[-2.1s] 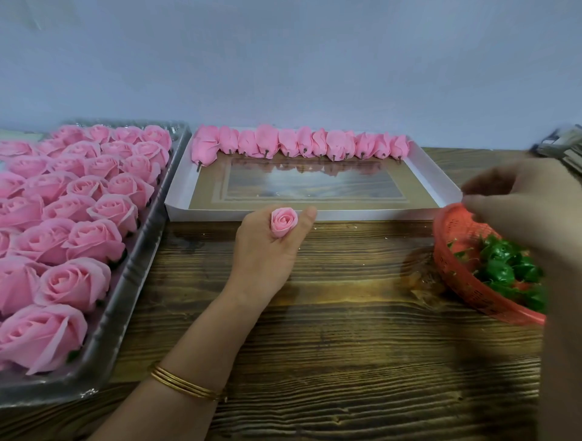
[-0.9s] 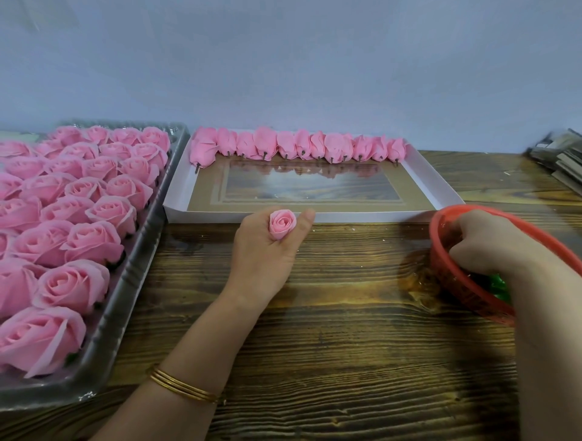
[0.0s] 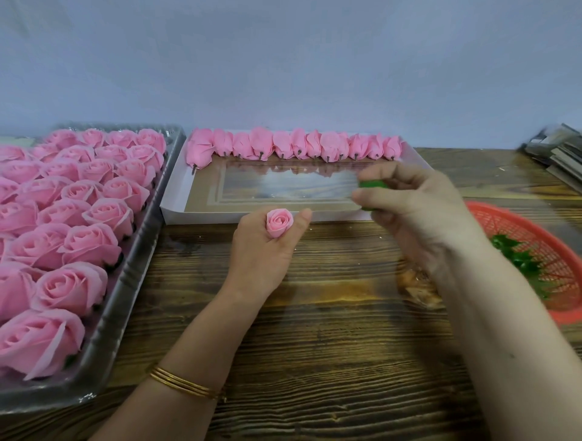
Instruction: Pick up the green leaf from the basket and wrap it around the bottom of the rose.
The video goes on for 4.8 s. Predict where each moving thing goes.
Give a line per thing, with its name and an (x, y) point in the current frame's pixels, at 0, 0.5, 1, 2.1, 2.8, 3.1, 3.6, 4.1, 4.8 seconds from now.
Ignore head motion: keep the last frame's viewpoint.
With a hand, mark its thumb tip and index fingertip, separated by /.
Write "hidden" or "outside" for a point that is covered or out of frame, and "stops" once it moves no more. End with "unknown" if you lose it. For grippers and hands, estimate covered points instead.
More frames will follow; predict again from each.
pink rose: (278, 222) (268, 216) (255, 211) (262, 216) stops
green leaf base: (372, 191) (317, 226) (312, 232) (288, 237) (281, 240) stops
left hand: (307, 208)/(289, 239) (295, 198)/(293, 229) (281, 189)/(290, 226) (264, 181)/(278, 213) (272, 181)/(286, 220) (274, 182)/(289, 221) (269, 184)/(281, 218) stops
right hand: (348, 197)/(361, 179) (309, 212)/(314, 213) (309, 216)/(299, 218) (296, 236)/(281, 227) (284, 240)/(271, 233) (284, 242)/(273, 235) (284, 247)/(270, 235) (281, 248)/(273, 234) (277, 255)/(274, 232)

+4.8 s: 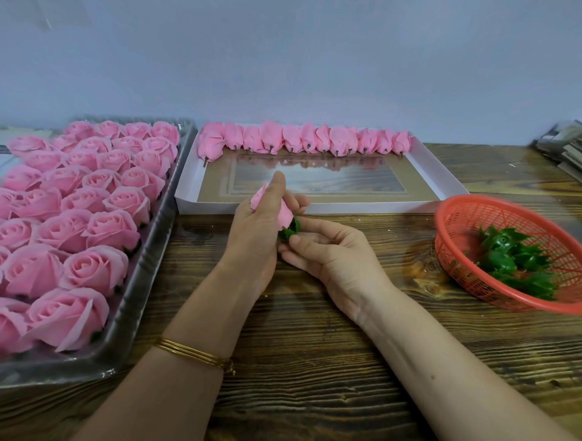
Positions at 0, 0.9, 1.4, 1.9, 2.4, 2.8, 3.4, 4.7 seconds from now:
pink rose: (275, 208) (276, 208) (280, 208) (282, 210) (283, 212) stops
left hand: (280, 174)/(294, 209) (286, 176)/(299, 210) (294, 178)/(323, 193) (294, 180)/(324, 197) (295, 177)/(323, 189) (301, 182)/(325, 190) (294, 182)/(318, 209) (304, 182)/(330, 190)
right hand: (289, 244)/(285, 222) (297, 231)/(284, 219) (296, 229)/(285, 218) (297, 229)/(288, 218) (298, 227)/(282, 221) (296, 238)/(289, 213) (293, 241)/(300, 216) (299, 241)/(291, 221)

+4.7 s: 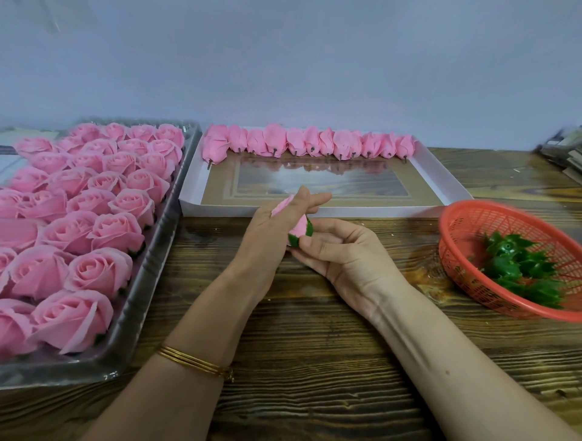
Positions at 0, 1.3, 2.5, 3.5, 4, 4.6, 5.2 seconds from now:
pink rose: (291, 216) (290, 208) (316, 233) (312, 228) (321, 228) (314, 223) (327, 237)
left hand: (308, 186)/(334, 194) (328, 213)/(331, 214) (337, 238)/(343, 230) (336, 224)/(337, 229) (325, 230)/(330, 242) (329, 229)/(329, 239) (354, 250)/(344, 250)
right hand: (302, 245)/(294, 224) (299, 240)/(288, 218) (304, 223)/(304, 221) (319, 203)/(313, 201) (291, 228)/(301, 220) (289, 227)/(285, 205) (323, 203)/(315, 196)

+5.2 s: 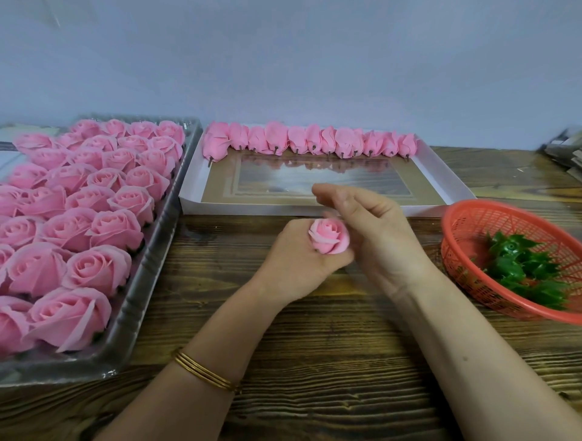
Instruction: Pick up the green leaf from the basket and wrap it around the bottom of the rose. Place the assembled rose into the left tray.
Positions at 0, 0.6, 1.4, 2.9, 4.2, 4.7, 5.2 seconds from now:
pink rose: (328, 235) (335, 236) (320, 231) (286, 207) (291, 208) (291, 206) (306, 212)
left hand: (355, 249)/(346, 249) (359, 269)/(361, 252) (351, 245)/(351, 236) (322, 212)/(312, 214) (329, 216)/(317, 217) (331, 203)/(301, 158) (313, 207)/(306, 201)
right hand: (325, 202)/(317, 195) (299, 239)/(290, 226) (330, 195)/(310, 194) (322, 235)/(307, 218) (291, 242)/(283, 224) (293, 236)/(282, 216) (292, 244)/(283, 227)

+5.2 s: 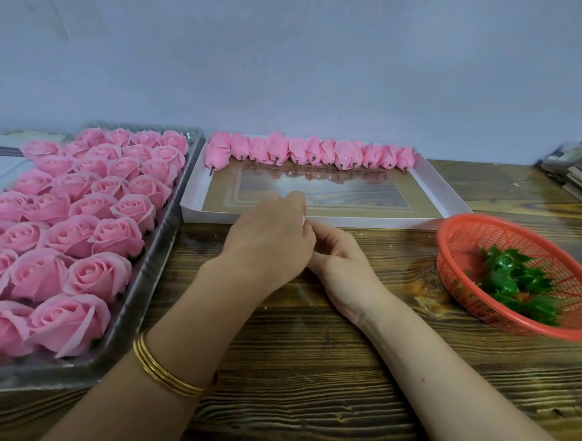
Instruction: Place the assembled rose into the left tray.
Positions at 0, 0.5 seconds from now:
right hand: (289, 254)/(281, 238) (294, 250)/(289, 226)

